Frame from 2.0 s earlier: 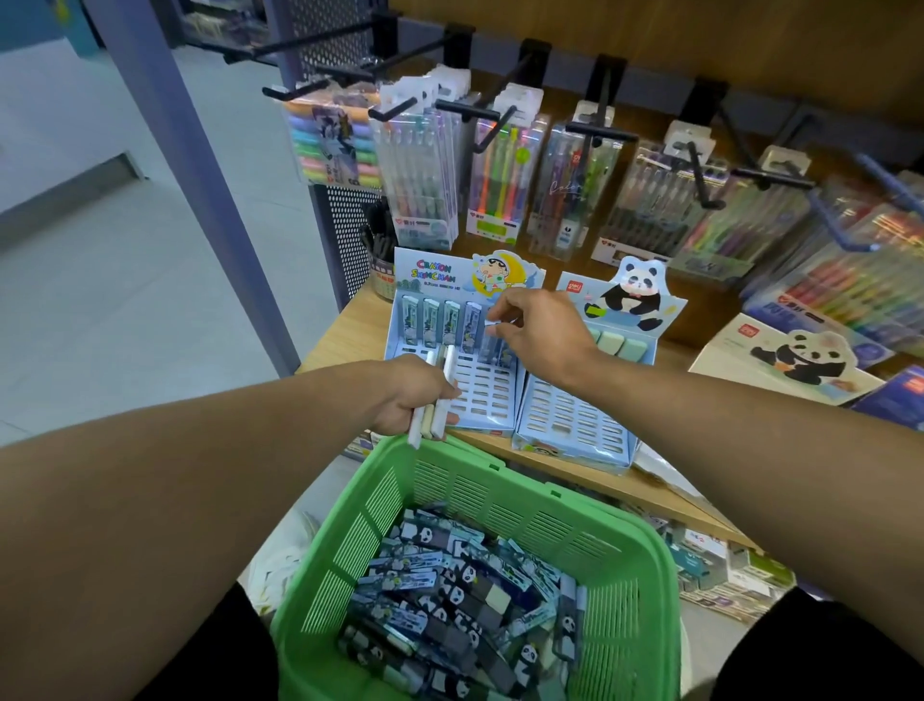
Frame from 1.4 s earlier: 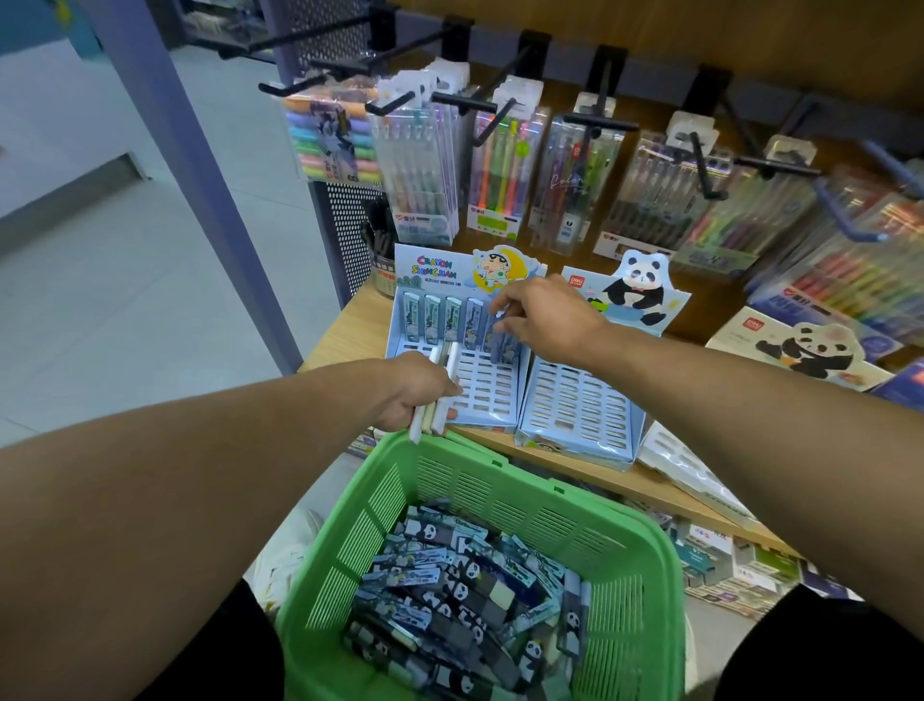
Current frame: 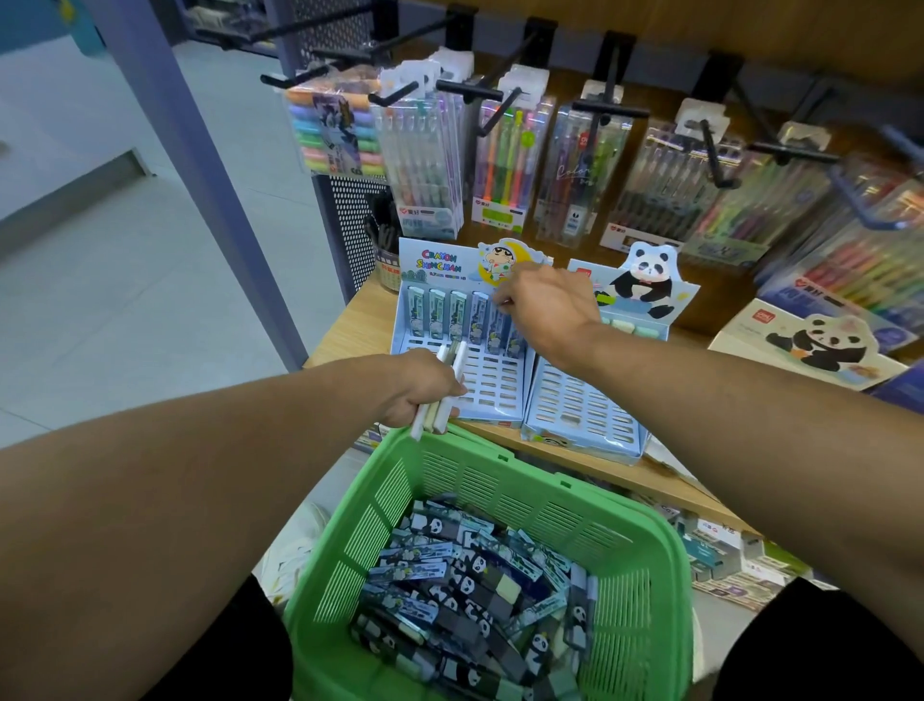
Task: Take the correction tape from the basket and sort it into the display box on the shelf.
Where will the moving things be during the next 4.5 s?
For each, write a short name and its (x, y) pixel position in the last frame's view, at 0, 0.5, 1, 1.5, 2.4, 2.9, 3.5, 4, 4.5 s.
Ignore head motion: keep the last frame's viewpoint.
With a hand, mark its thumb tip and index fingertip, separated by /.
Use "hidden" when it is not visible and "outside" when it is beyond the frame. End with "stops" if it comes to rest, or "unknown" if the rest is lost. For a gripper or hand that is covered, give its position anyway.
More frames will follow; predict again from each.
bunch of white and cream correction tapes: (437, 393) (437, 392) (437, 392) (437, 391) (480, 375) (578, 414) (790, 471) (772, 482) hidden
white correction tape: hidden hidden hidden hidden (504, 367) (661, 363) (912, 431) (843, 425) (830, 417)
left hand: (462, 390)/(461, 387) (460, 391)/(455, 386) (461, 391)/(459, 389) (460, 390)/(457, 389) (508, 344)/(525, 355) (627, 400)/(619, 406) (777, 486)/(764, 469) (734, 508)/(730, 460) (740, 526)/(796, 487)
right hand: (541, 323)/(522, 325) (507, 311)/(494, 301) (521, 308)/(519, 298) (525, 304)/(526, 306) (493, 413)/(503, 357) (662, 417)/(667, 397) outside/(923, 409) (830, 423)/(832, 420) (840, 412)/(848, 407)

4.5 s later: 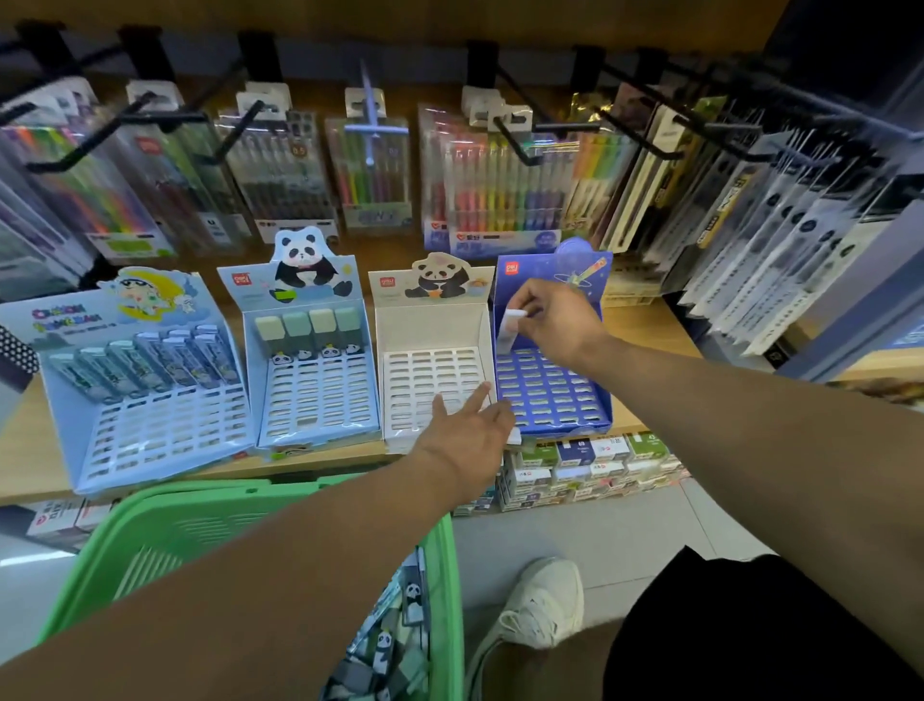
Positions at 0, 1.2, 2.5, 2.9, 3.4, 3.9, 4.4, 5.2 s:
white correction tape: hidden hidden (306, 396) (345, 419) (350, 420) (310, 393) (338, 371) (548, 327)
left hand: (470, 451)/(505, 397) (480, 381)/(479, 382) (300, 410)/(322, 399) (303, 451)/(333, 405) (314, 444)/(336, 409) (299, 354)/(327, 354) (280, 348)/(318, 333) (505, 488)/(514, 425)
right hand: (514, 323)/(514, 316) (515, 307)/(508, 311) (399, 324)/(385, 321) (387, 324)/(377, 317) (389, 305)/(378, 297) (392, 305)/(378, 307) (331, 353)/(365, 381) (547, 309)/(552, 307)

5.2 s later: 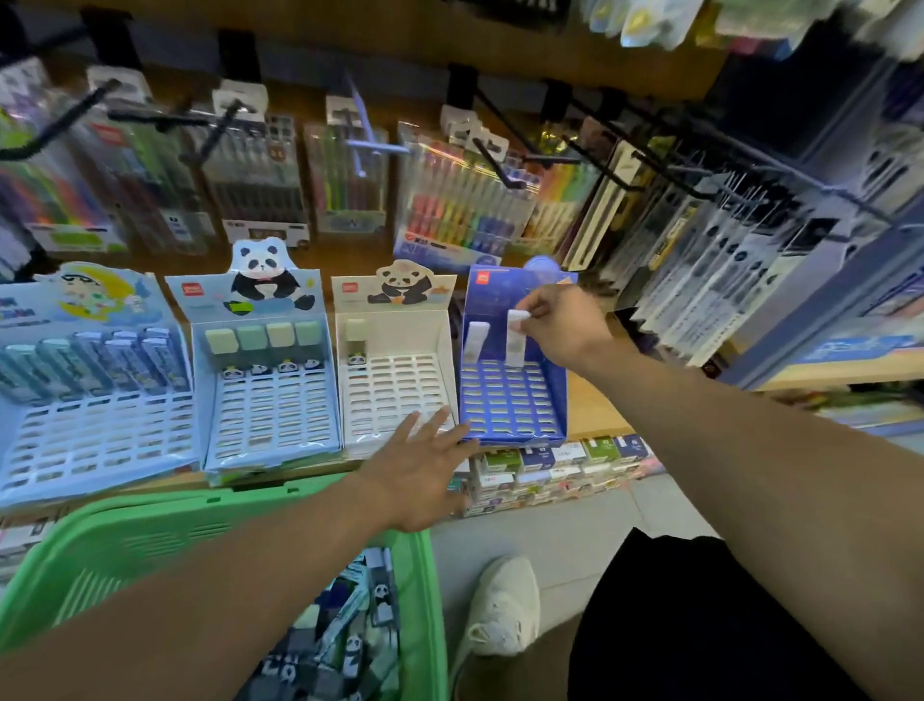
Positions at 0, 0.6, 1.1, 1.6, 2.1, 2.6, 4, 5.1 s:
bunch of blue and gray correction tapes: hidden hidden hidden hidden hidden hidden (253, 647) (185, 537)
left hand: (476, 493)/(483, 432) (470, 495)/(480, 428) (467, 499)/(476, 428) (436, 485)/(463, 436) outside/(217, 650) outside/(161, 674) (202, 693)/(206, 651) (198, 481)/(197, 500)
right hand: (516, 321)/(521, 320) (505, 330)/(508, 329) (517, 318)/(507, 324) (506, 311)/(497, 310) (301, 589)/(288, 581) outside/(169, 641) (307, 690)/(301, 631) (152, 535)/(205, 538)

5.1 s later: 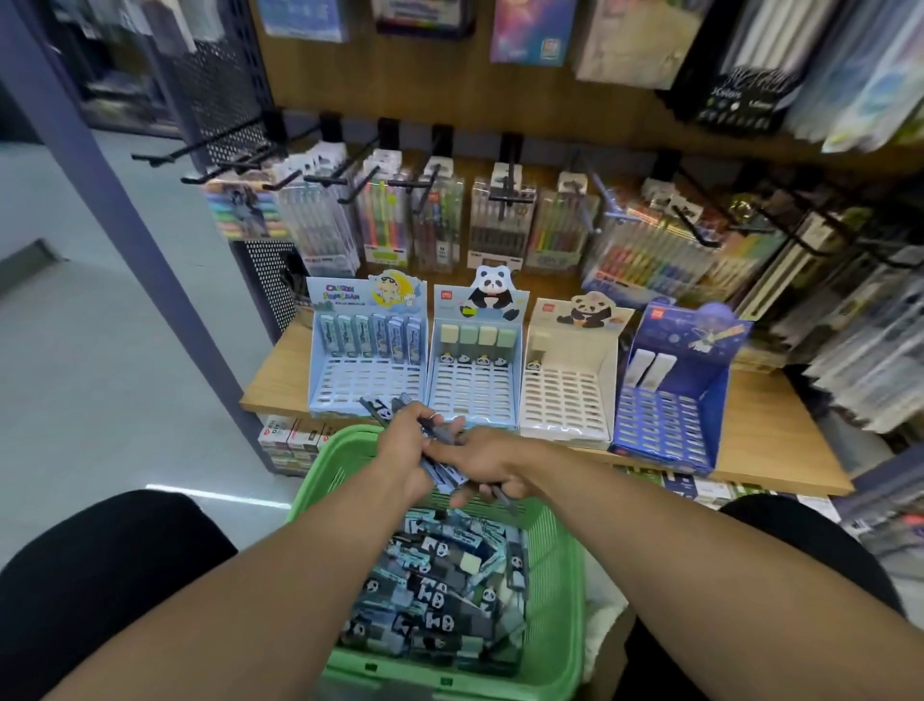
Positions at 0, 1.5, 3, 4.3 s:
bunch of blue and gray correction tapes: (430, 449) (462, 400) (477, 415) (470, 412)
left hand: (439, 417)/(441, 427) (493, 374)/(490, 386) (504, 378)/(505, 393) (494, 375)/(497, 390)
right hand: (421, 439)/(437, 456) (504, 349)/(507, 358) (564, 333)/(560, 330) (543, 402)/(546, 392)

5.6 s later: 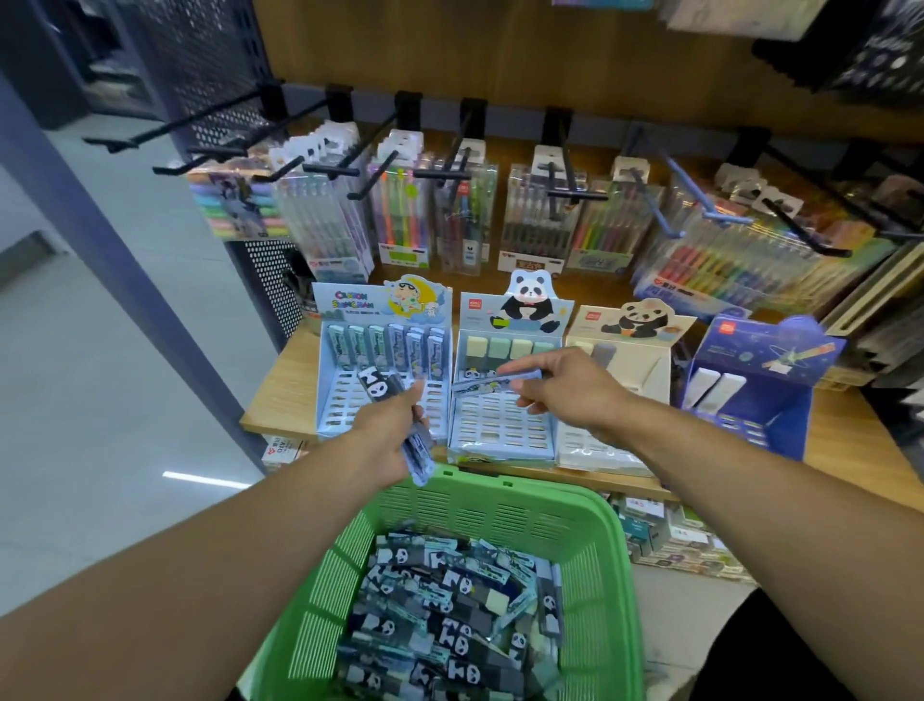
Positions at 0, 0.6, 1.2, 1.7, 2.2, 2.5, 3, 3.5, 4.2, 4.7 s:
bunch of blue and gray correction tapes: (403, 429) (391, 440) (389, 442) (393, 444) (392, 452) (392, 452) (400, 452) (399, 453) (435, 411) (381, 411)
blue cartoon correction tape: (495, 380) (400, 349) (395, 350) stops
left hand: (426, 390)/(424, 405) (412, 414)/(410, 417) (406, 418)/(405, 422) (408, 419)/(408, 423) (407, 428)/(406, 429) (407, 430)/(404, 429) (411, 429)/(405, 424) (414, 430)/(408, 425) (452, 381)/(458, 395) (382, 375)/(393, 383)
right hand: (513, 383)/(500, 375) (400, 347)/(397, 339) (401, 341)/(406, 356) (396, 322)/(394, 324) (399, 322)/(394, 309) (388, 334)/(385, 324) (399, 329)/(404, 332) (396, 334)/(409, 345) (434, 473)/(465, 451) (488, 371)/(482, 361)

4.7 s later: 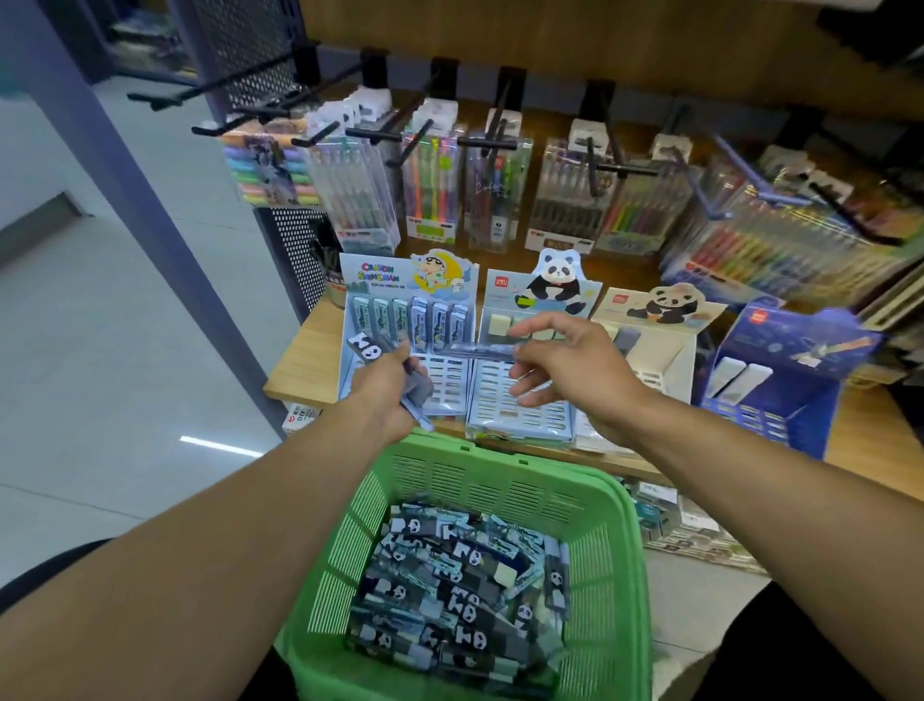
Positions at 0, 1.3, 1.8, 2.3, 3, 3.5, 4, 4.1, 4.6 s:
bunch of blue and gray correction tapes: (406, 384) (425, 428) (428, 428) (428, 429) (428, 427) (426, 419) (426, 389) (435, 391) (483, 423)
blue cartoon correction tape: (474, 351) (457, 338) (455, 335) stops
left hand: (408, 349)/(419, 357) (432, 400)/(435, 403) (434, 400)/(437, 404) (437, 401)/(439, 404) (434, 402)/(437, 405) (427, 387)/(433, 388) (443, 364)/(455, 369) (455, 366)/(460, 368) (501, 380)/(509, 398)
right hand: (516, 349)/(510, 339) (467, 322)/(465, 326) (470, 318)/(459, 318) (475, 325)/(456, 323) (444, 343)/(437, 292) (451, 347)/(434, 297) (442, 400)/(465, 385) (447, 405)/(467, 393) (553, 355)/(544, 354)

